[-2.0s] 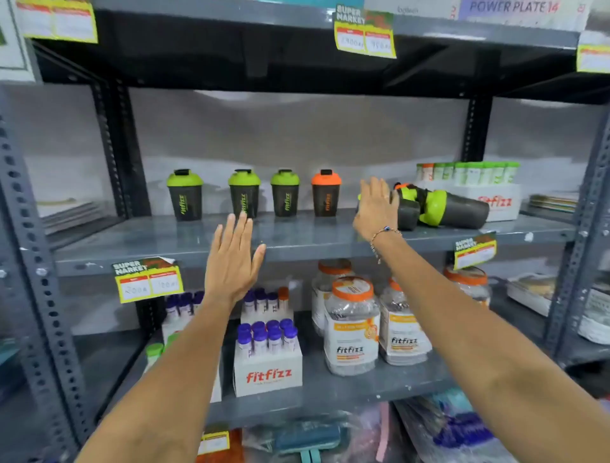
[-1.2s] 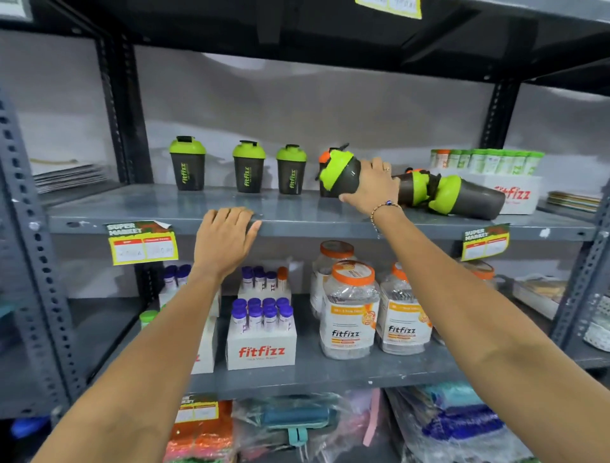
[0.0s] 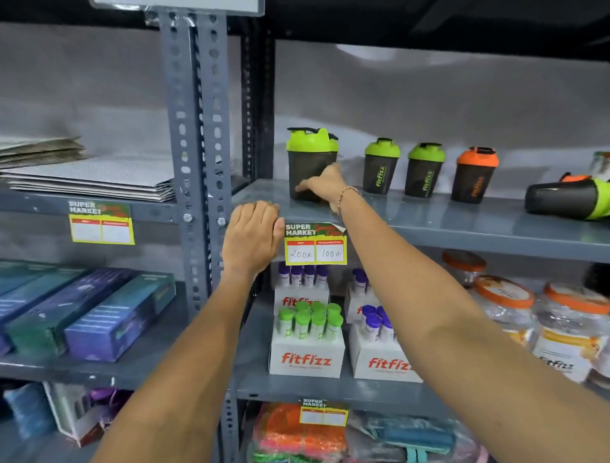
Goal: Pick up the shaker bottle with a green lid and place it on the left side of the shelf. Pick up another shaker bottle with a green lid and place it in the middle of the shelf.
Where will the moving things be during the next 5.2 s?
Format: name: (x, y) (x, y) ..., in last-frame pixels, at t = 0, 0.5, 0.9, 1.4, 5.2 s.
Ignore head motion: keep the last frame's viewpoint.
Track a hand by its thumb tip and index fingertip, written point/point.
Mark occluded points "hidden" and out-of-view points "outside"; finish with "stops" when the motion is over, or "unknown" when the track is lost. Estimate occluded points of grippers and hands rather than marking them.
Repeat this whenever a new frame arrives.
black shaker bottle with green lid: (311, 164) (309, 164) (304, 164) (300, 164) (297, 165)
black shaker bottle with green lid: (570, 199) (570, 199) (570, 199) (570, 199) (462, 172)
left hand: (277, 213)/(269, 209) (277, 214)/(269, 209) (277, 214)/(269, 208) (277, 213)/(269, 207) (422, 230)/(399, 223)
right hand: (293, 187)/(326, 173) (284, 185)/(327, 173) (286, 188)/(323, 174) (277, 187)/(318, 171) (468, 177)/(490, 189)

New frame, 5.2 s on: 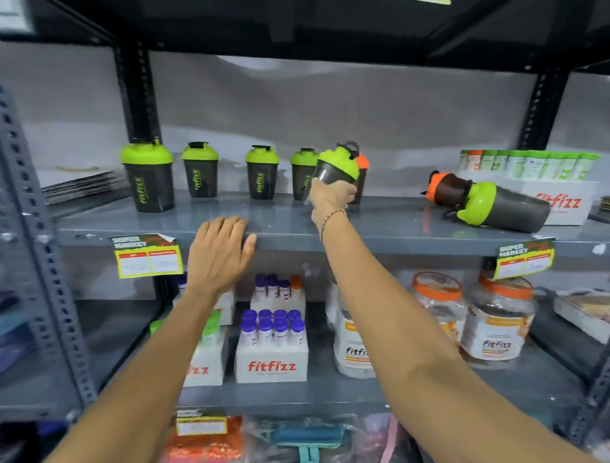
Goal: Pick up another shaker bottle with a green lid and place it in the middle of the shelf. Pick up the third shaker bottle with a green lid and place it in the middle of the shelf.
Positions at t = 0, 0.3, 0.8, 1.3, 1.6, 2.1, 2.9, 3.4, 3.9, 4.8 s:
black shaker bottle with green lid: (334, 175) (250, 177) (226, 178) (213, 177) stops
black shaker bottle with green lid: (502, 207) (502, 207) (502, 207) (502, 207) (502, 207) (502, 207) (502, 207) (502, 207) (502, 207) (471, 204)
left hand: (252, 234)/(239, 228) (149, 227)/(141, 225) (129, 226)/(127, 225) (125, 225)/(126, 223) (125, 225)/(126, 223) (128, 226)/(127, 223) (129, 228)/(127, 225) (124, 219)/(128, 224) (281, 229)/(271, 239) (366, 236)/(349, 233)
right hand: (314, 181)/(343, 191) (237, 183)/(272, 180) (215, 195)/(260, 180) (199, 197)/(257, 180) (195, 200)/(251, 180) (199, 201)/(245, 183) (195, 204)/(247, 184) (218, 197)/(259, 186) (370, 197)/(376, 185) (485, 225)/(494, 185)

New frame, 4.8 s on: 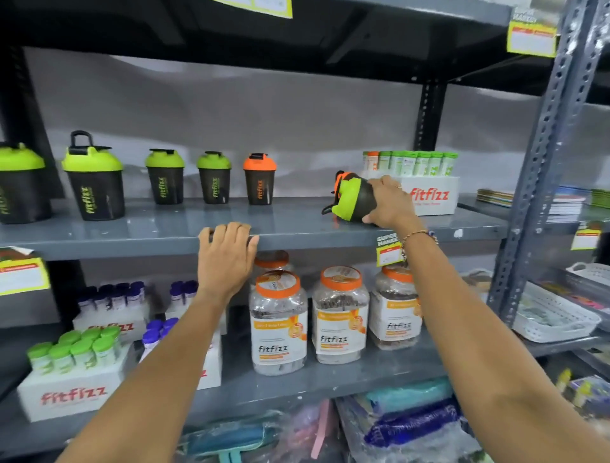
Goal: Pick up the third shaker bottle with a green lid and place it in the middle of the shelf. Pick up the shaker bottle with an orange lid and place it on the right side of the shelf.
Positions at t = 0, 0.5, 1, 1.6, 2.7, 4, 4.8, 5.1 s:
black shaker bottle with green lid: (367, 200) (232, 179) (189, 184) (191, 184) (174, 185) (166, 186) stops
black shaker bottle with orange lid: (341, 180) (341, 180) (341, 180) (341, 180) (341, 180) (341, 180) (354, 188) (342, 187)
left hand: (252, 235)/(240, 234) (130, 239)/(120, 241) (93, 236)/(84, 241) (93, 237)/(84, 242) (94, 237)/(85, 241) (105, 238)/(98, 240) (234, 228)/(222, 232) (231, 228)/(220, 231)
right hand: (364, 218)/(371, 183) (205, 190)/(237, 176) (148, 196)/(200, 186) (156, 208)/(205, 196) (137, 212)/(197, 195) (167, 207)/(209, 196) (344, 193)/(360, 175) (335, 191)/(348, 175)

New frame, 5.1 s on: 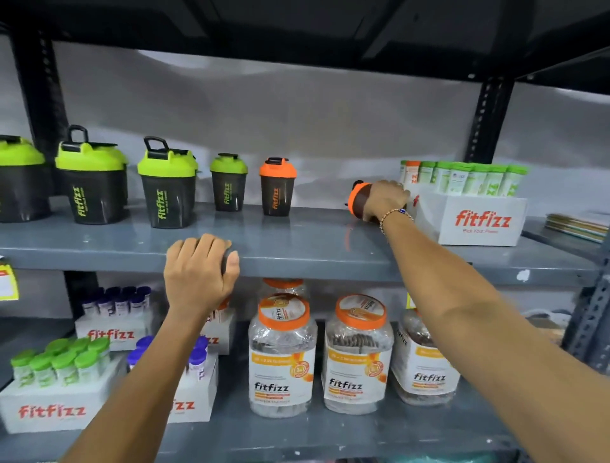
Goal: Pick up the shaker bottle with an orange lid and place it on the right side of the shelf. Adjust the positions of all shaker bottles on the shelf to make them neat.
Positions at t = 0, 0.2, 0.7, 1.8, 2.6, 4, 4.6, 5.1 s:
black shaker bottle with green lid: (169, 188) (169, 188) (169, 188) (169, 188) (169, 188) (165, 188) (185, 191) (214, 193)
black shaker bottle with orange lid: (374, 200) (337, 192) (235, 193) (230, 194) (233, 194) (237, 194) (247, 195) (273, 196)
left hand: (227, 245)/(217, 246) (229, 245)/(218, 246) (150, 247)/(141, 242) (149, 248)/(140, 247) (149, 249)/(141, 249) (172, 203)/(148, 191) (194, 219)/(184, 209) (219, 223)/(210, 216)
right hand: (364, 205)/(381, 187) (320, 203)/(342, 188) (216, 202)/(244, 194) (213, 219)/(266, 200) (209, 220)/(265, 200) (226, 228)/(250, 209) (247, 229)/(253, 213) (272, 231)/(277, 216)

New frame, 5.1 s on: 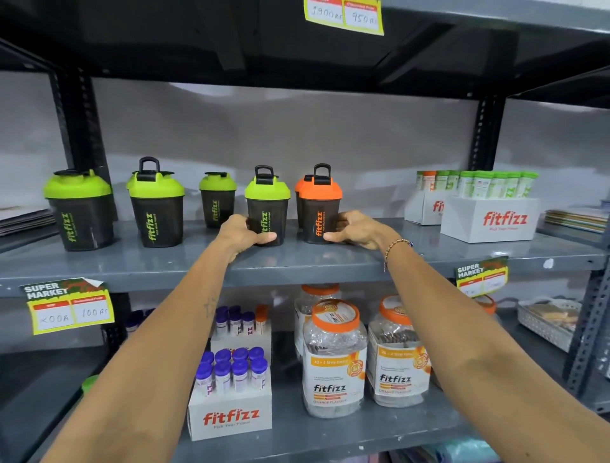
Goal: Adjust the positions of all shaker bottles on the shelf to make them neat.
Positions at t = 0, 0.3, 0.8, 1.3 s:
black shaker bottle with green lid: (157, 209) (157, 209) (157, 209) (173, 210)
left hand: (277, 238)/(263, 232) (249, 233)/(236, 234) (75, 211)/(8, 204) (111, 249)/(104, 237)
right hand: (327, 241)/(325, 227) (328, 232)/(333, 225) (147, 231)/(194, 207) (166, 242)/(193, 228)

